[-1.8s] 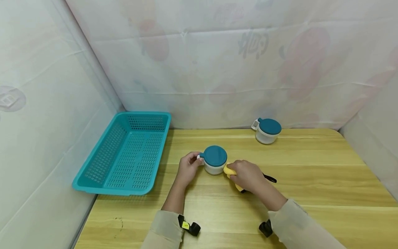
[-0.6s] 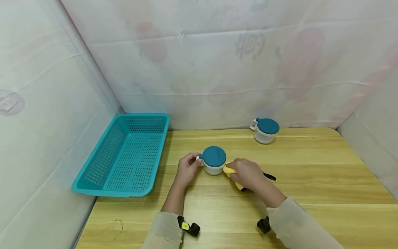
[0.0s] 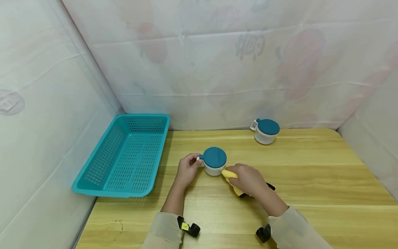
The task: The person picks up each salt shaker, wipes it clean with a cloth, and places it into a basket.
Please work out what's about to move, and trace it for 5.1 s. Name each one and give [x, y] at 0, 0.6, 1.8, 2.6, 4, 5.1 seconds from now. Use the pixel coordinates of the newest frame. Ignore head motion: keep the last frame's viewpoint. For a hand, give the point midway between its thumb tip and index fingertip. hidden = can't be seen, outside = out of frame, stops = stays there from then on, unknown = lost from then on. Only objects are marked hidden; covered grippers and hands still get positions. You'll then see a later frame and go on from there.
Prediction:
yellow cloth with black trim: [233, 181] [234, 170] [232, 175] [232, 176] [232, 167] [232, 163]
right hand: [234, 176] [239, 163] [237, 167] [235, 169] [233, 158] [232, 154]

